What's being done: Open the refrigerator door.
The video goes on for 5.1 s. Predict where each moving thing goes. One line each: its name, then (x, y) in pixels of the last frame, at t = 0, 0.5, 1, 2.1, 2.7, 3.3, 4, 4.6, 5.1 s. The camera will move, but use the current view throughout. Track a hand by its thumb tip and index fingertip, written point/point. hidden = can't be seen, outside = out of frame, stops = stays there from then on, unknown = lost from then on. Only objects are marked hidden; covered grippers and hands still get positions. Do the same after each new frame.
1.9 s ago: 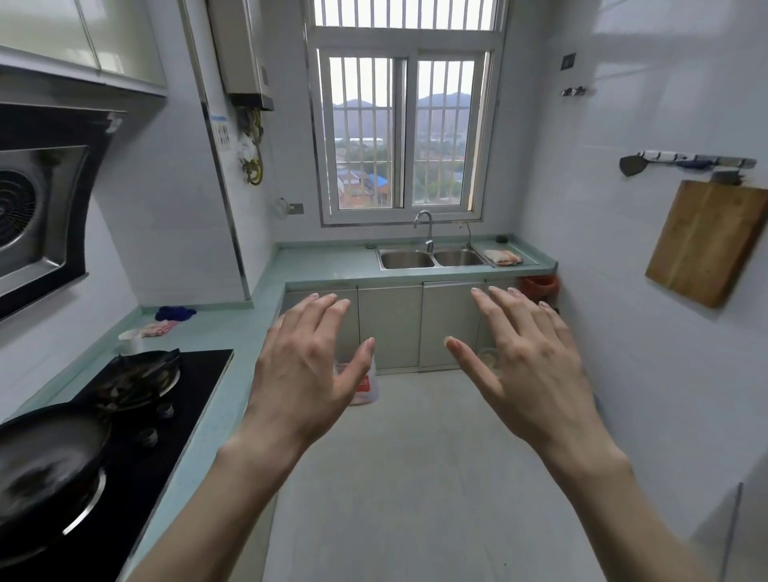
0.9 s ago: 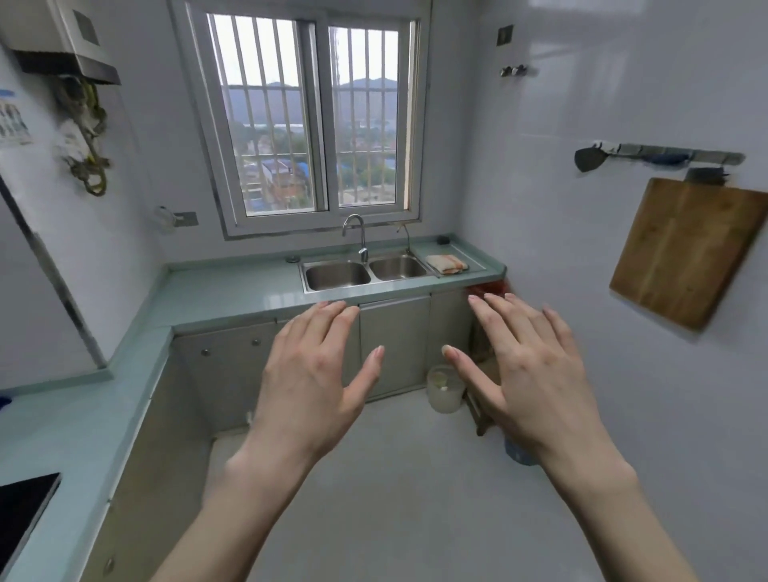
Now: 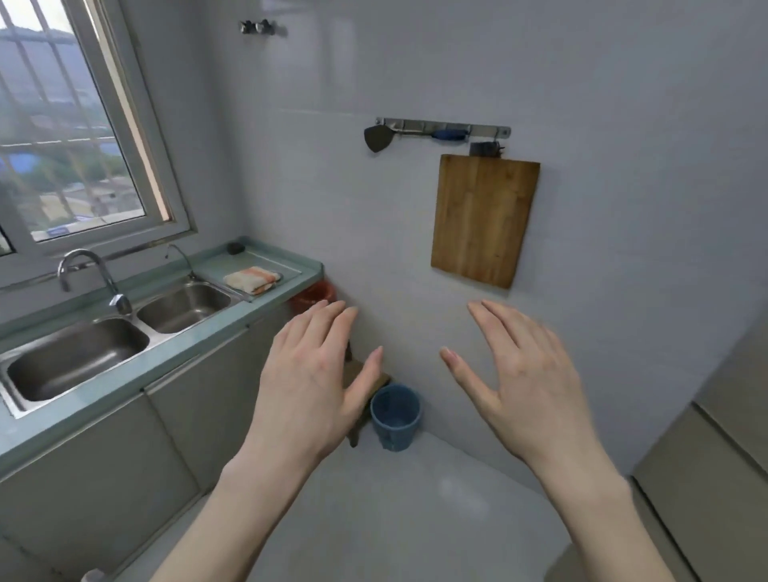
upper refrigerator door: (742, 394) (742, 394) (742, 394) (742, 394) outside outside outside outside outside
left hand: (375, 351)/(352, 313) (473, 267)/(456, 247) (550, 244)/(543, 229) (763, 263)/outside outside (755, 282)/outside (657, 284)/(683, 269) (680, 278)/(741, 236) (711, 359)/outside
right hand: (452, 349)/(476, 309) (530, 282)/(555, 264) (596, 260)/(628, 250) outside outside outside (675, 237)/(737, 191) (664, 288)/(743, 234) (650, 332)/outside

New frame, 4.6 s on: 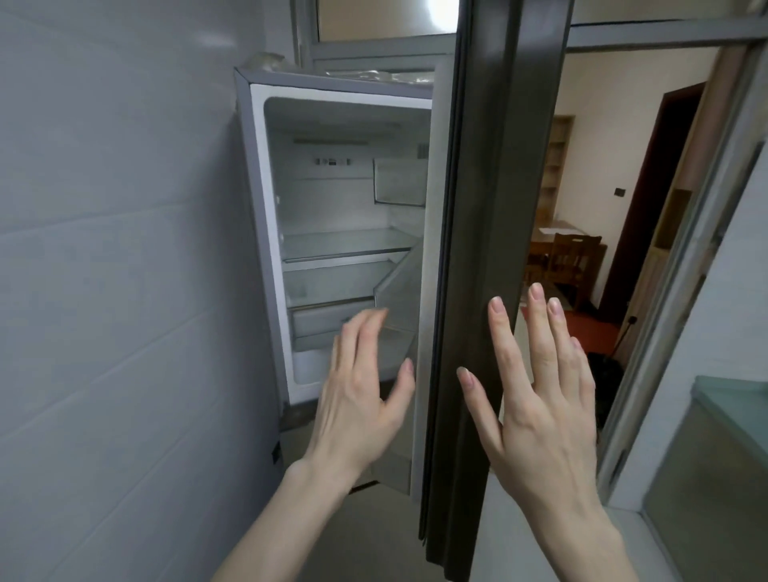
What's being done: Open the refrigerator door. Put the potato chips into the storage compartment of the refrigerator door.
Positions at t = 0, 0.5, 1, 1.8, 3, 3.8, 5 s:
upper refrigerator door: (480, 270) (625, 274) (675, 269) (641, 237) (641, 237) (641, 237) hidden
left hand: (408, 360)/(384, 307) (531, 376)/(505, 312) (649, 379)/(638, 313) (632, 316)/(637, 278) (673, 390)/(656, 355) outside unknown
right hand: (470, 372)/(507, 304) (585, 393)/(626, 319) (699, 378)/(756, 309) (697, 325)/(735, 293) outside unknown

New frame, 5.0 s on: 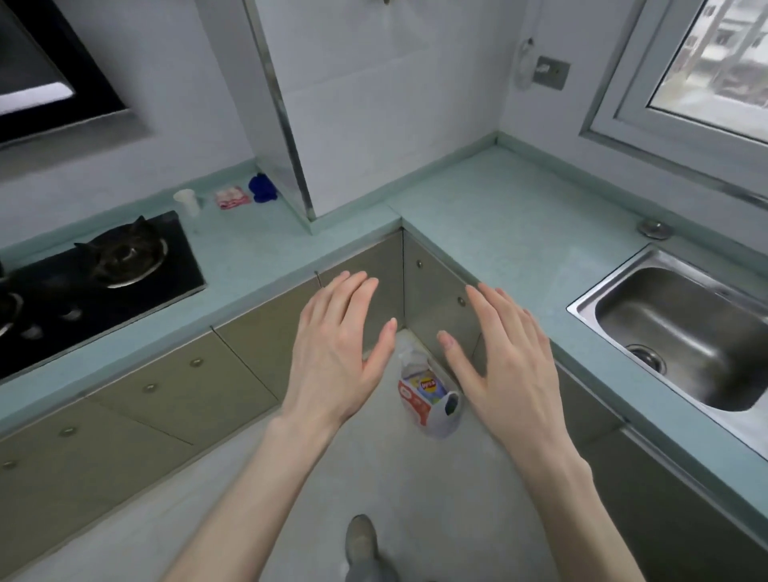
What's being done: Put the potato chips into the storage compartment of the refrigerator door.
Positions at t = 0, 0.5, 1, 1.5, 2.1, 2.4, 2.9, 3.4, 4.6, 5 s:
blue bag of Lay's potato chips: (424, 383) (424, 383) (424, 383) (424, 383) (424, 383) (424, 383) (424, 383) (422, 391) (411, 372) (402, 332)
left hand: (386, 320)/(368, 282) (368, 283)/(363, 258) (395, 310)/(392, 294) (407, 356)/(404, 343) (419, 383)/(418, 372) (424, 381)/(425, 370) (404, 391)/(412, 368) (419, 391)/(420, 378) (413, 364)/(414, 368) (397, 321)/(402, 323)
right hand: (451, 334)/(475, 292) (422, 301)/(443, 274) (424, 317)/(439, 303) (424, 364)/(434, 351) (416, 389)/(427, 375) (420, 389)/(426, 372) (419, 406)/(438, 401) (411, 401)/(427, 384) (410, 381)/(423, 362) (404, 335)/(418, 319)

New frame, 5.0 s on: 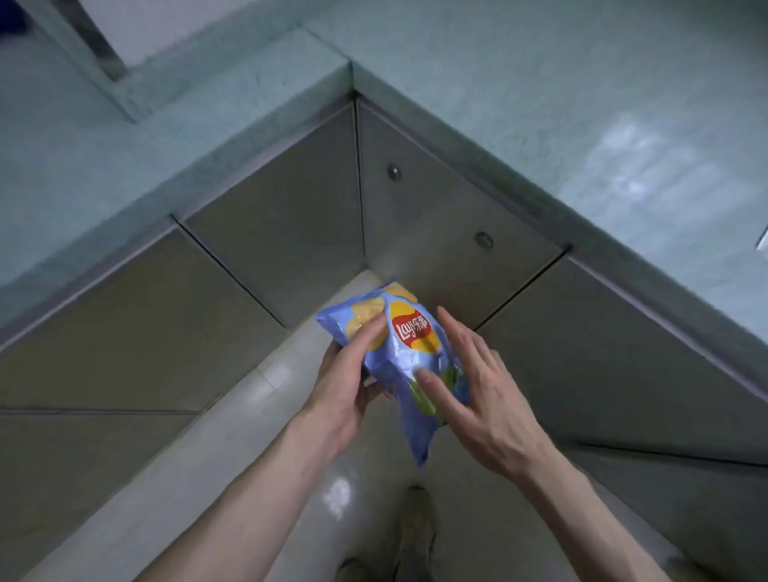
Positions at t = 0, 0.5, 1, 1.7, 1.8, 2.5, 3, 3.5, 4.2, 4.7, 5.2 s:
blue bag of Lay's potato chips: (406, 350) (357, 366) hidden hidden hidden hidden hidden hidden hidden hidden hidden

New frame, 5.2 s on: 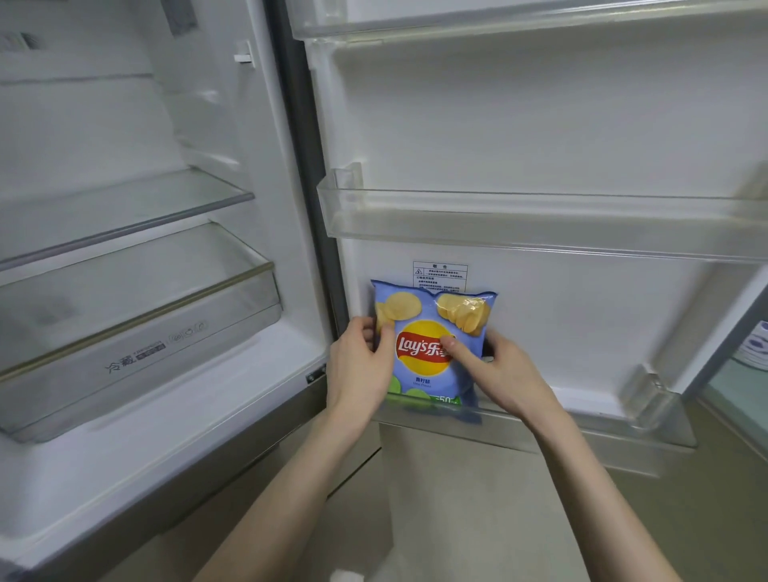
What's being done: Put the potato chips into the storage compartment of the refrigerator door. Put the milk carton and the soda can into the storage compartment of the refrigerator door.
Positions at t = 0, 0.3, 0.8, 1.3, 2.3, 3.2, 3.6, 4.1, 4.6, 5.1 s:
left hand: (388, 318)/(383, 327) (377, 336)/(365, 323) (475, 409)/(465, 361) outside unknown
right hand: (447, 338)/(455, 341) (469, 342)/(499, 325) (567, 460)/(639, 400) unknown

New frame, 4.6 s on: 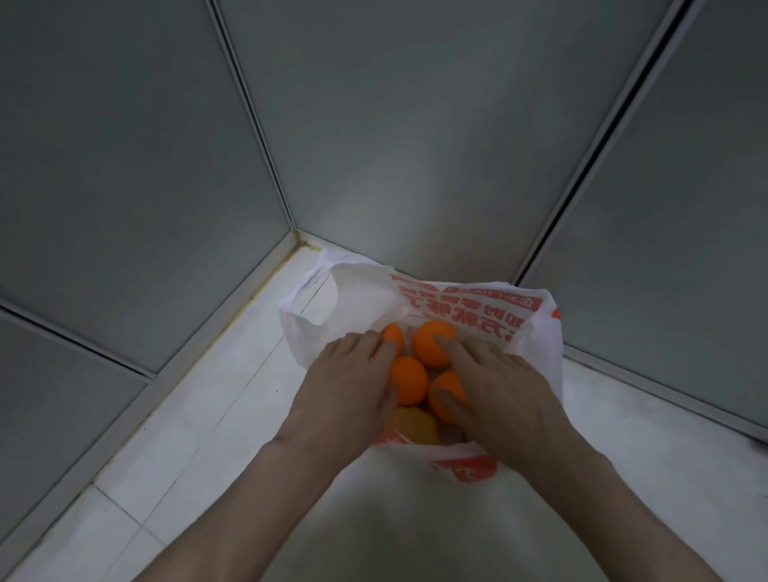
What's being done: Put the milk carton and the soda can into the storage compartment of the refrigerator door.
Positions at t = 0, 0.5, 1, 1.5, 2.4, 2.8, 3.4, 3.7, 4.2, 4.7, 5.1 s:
purple soda can: hidden (483, 432) (483, 432) (481, 439) (535, 333) hidden hidden hidden hidden hidden hidden
left hand: (404, 380)/(402, 344) (391, 388)/(389, 354) (378, 388)/(365, 347) (392, 390)/(387, 341) (477, 352)/(412, 265) unknown
right hand: (430, 380)/(431, 329) (474, 402)/(476, 361) (483, 419)/(478, 379) (480, 435)/(481, 409) (525, 368)/(534, 278) unknown

